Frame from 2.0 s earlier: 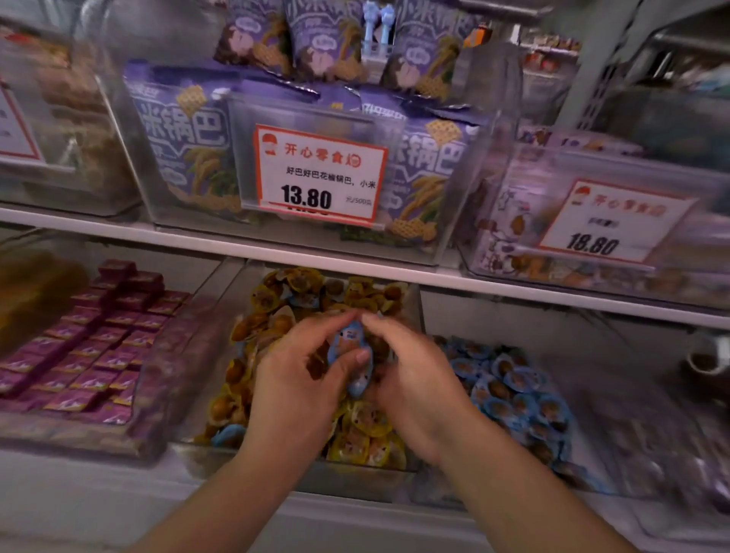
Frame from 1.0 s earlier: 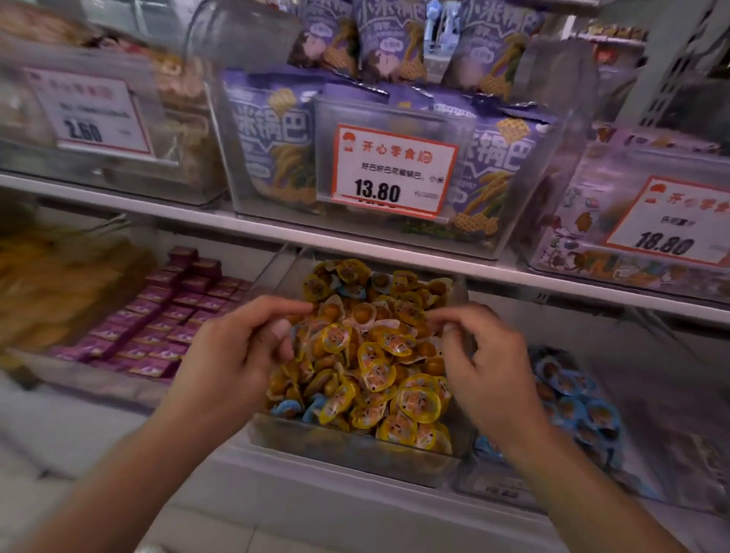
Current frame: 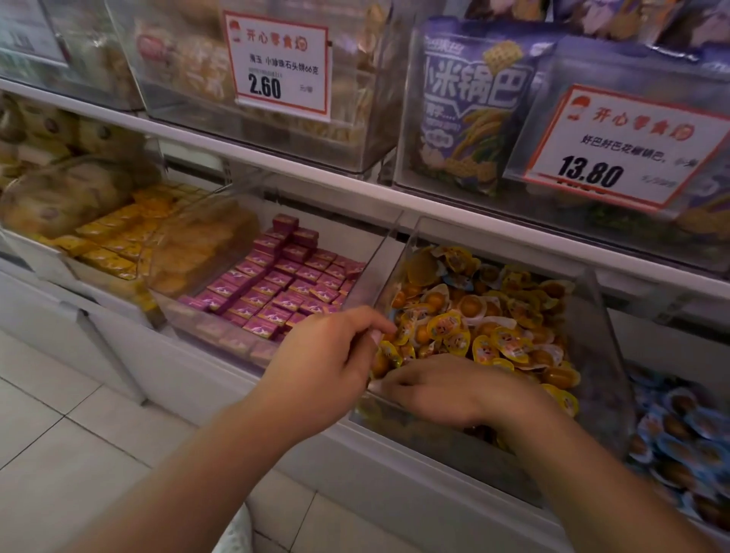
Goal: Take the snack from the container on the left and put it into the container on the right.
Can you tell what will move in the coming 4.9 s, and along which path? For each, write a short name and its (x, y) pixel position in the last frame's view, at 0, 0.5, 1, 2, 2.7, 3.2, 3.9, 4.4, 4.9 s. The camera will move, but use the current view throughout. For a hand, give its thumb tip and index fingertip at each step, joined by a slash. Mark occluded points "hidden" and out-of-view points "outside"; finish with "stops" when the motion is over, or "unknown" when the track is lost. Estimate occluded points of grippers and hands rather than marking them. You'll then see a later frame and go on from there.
blue snack cups: (404, 395) (415, 401) (509, 325) (656, 329) hidden hidden hidden hidden hidden
blue snack cups: hidden hidden hidden hidden hidden hidden hidden (477, 296) (515, 292)
left hand: (376, 329)/(397, 328) (404, 331)/(425, 331) (508, 360)/(481, 315) (562, 369)/(541, 303) (458, 373)/(449, 362) (444, 346)/(433, 306) (460, 354)/(441, 364) (451, 323)/(445, 301) (437, 330)/(441, 307)
right hand: (373, 385)/(382, 420) (385, 417)/(391, 397) (513, 288)/(487, 306) (628, 315)/(622, 309) (622, 323)/(594, 304) (445, 280)/(469, 255) (469, 278)/(456, 268) (462, 309)/(461, 294) (509, 297)/(508, 282)

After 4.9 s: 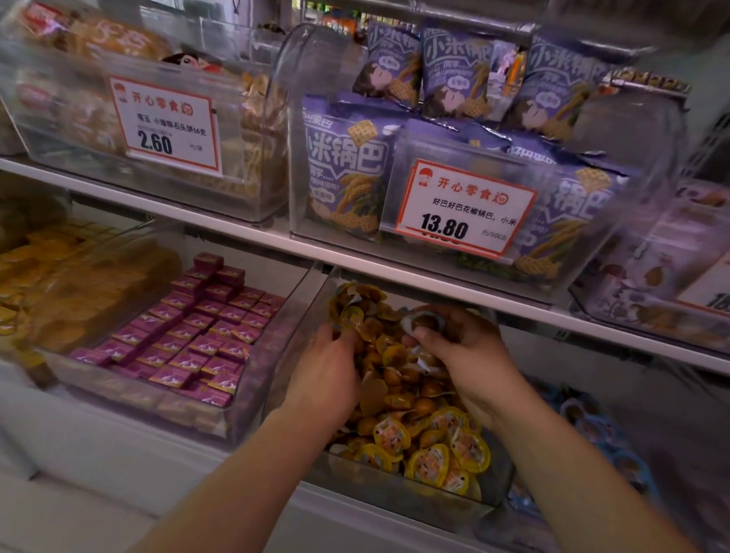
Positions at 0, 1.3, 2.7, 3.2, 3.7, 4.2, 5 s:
blue snack cups: hidden hidden (323, 340) (330, 348) (335, 347) (393, 346) (387, 357)
left hand: (356, 366)/(360, 342) (415, 378)/(431, 368) (289, 343)/(310, 321) (292, 340)/(312, 323) (294, 342)/(313, 326) (405, 367)/(410, 313) (378, 347)/(370, 339)
right hand: (417, 330)/(415, 316) (607, 377)/(585, 365) (310, 347)/(311, 337) (314, 378)/(308, 334) (324, 363)/(321, 343) (385, 356)/(381, 344) (392, 374)/(394, 340)

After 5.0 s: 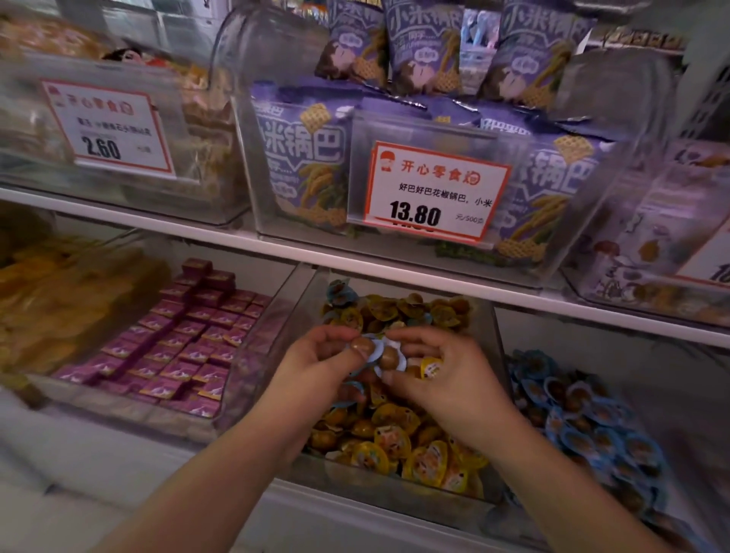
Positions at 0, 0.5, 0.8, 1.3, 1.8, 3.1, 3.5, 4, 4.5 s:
blue snack cups: (375, 355) (388, 349) (473, 346) hidden hidden hidden hidden hidden hidden
blue snack cups: (340, 293) (340, 293) (340, 293) (340, 293) (340, 293) (396, 353) (499, 341) hidden hidden
left hand: (366, 345)/(359, 336) (395, 358)/(391, 325) (441, 367)/(428, 310) (353, 390)/(370, 367) (336, 392)/(361, 377) (389, 347)/(395, 316) (423, 367)/(417, 313) (374, 365)/(388, 346) (281, 355)/(294, 319)
right hand: (382, 372)/(381, 336) (395, 328)/(370, 333) (468, 329)/(460, 326) (551, 339)/(532, 331) (355, 307)/(344, 273) (413, 348)/(378, 349) (491, 331)/(491, 332) (564, 333)/(552, 329) (329, 324)/(329, 316)

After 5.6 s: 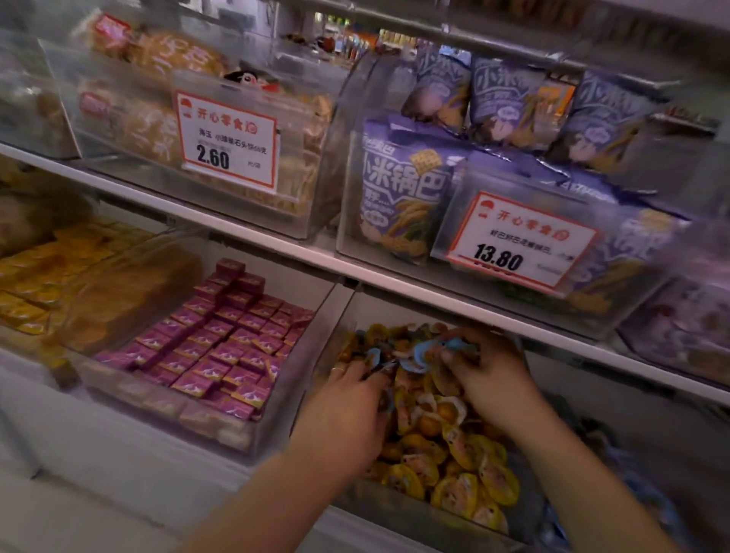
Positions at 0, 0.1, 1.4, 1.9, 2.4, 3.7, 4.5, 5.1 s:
blue snack cups: (445, 349) (464, 362) hidden hidden hidden hidden hidden hidden
blue snack cup: (386, 399) (385, 402) (405, 388) (367, 413) (358, 410) hidden hidden hidden
blue snack cups: hidden hidden hidden hidden hidden hidden (367, 358) (375, 343)
left hand: (384, 405)/(392, 374) (388, 409)/(391, 374) (415, 402)/(420, 381) (385, 418)/(392, 394) (362, 418)/(380, 392) (478, 421)/(481, 399) (324, 373)/(343, 347) (328, 365)/(347, 344)
right hand: (438, 349)/(435, 343) (458, 359)/(453, 350) (610, 410)/(592, 396) (378, 369)/(366, 334) (387, 362)/(382, 351) (656, 410)/(644, 407) (348, 380)/(343, 357) (372, 358)/(361, 345)

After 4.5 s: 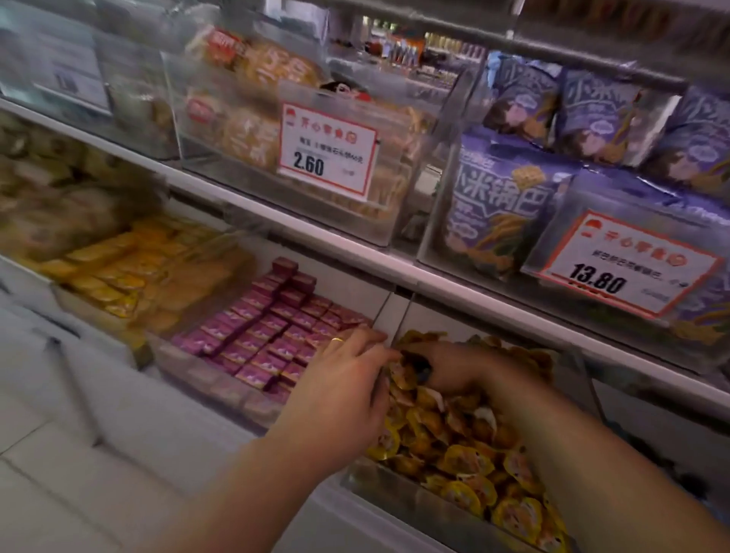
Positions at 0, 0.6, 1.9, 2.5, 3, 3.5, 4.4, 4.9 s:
blue snack cups: (416, 365) (427, 351) (558, 410) hidden hidden hidden hidden hidden
blue snack cups: hidden hidden hidden hidden hidden (430, 397) (416, 398) (496, 398)
left hand: (385, 378)/(403, 353) (390, 370)/(408, 351) (561, 433)/(546, 367) (498, 418)/(515, 390) (471, 403)/(482, 399) (428, 363)/(445, 368) (417, 402)/(444, 390) (485, 386)/(493, 366)
right hand: (398, 385)/(391, 362) (423, 365)/(412, 351) (531, 393)/(505, 391) (665, 417)/(658, 403) (675, 415)/(656, 406) (454, 389)/(456, 384) (406, 380)/(417, 365) (490, 404)/(486, 387)

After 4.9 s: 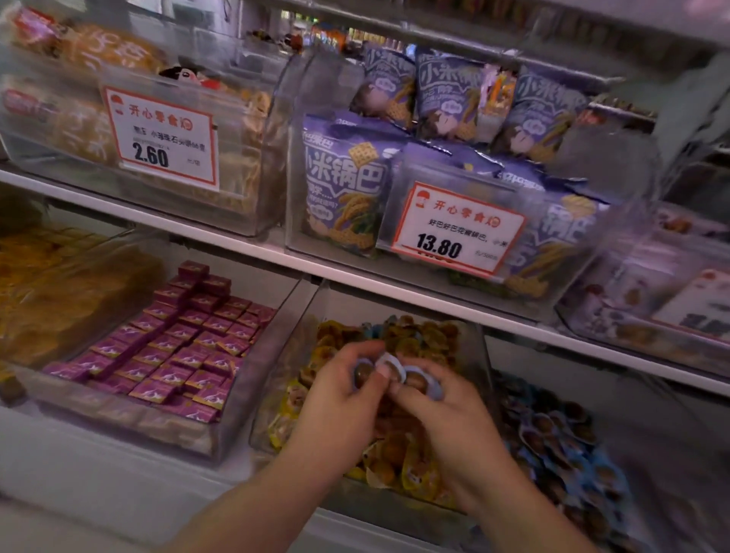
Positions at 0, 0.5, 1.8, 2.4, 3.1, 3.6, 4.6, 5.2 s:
blue snack cups: (391, 374) (554, 396) hidden hidden hidden hidden hidden hidden
blue snack cup: hidden hidden hidden hidden hidden hidden (374, 388) (361, 377)
blue snack cup: hidden hidden hidden hidden hidden (322, 349) hidden (405, 378)
left hand: (382, 364)/(388, 344) (524, 449)/(501, 363) (280, 377)/(301, 340) (281, 380)/(309, 345) (281, 375)/(307, 348) (283, 375)/(309, 346) (358, 396)/(367, 374) (370, 387)/(375, 349)
right hand: (385, 380)/(381, 365) (530, 376)/(529, 361) (336, 370)/(338, 359) (307, 363)/(306, 368) (299, 382)/(308, 371) (295, 372)/(311, 356) (411, 371)/(400, 365) (384, 373)/(386, 370)

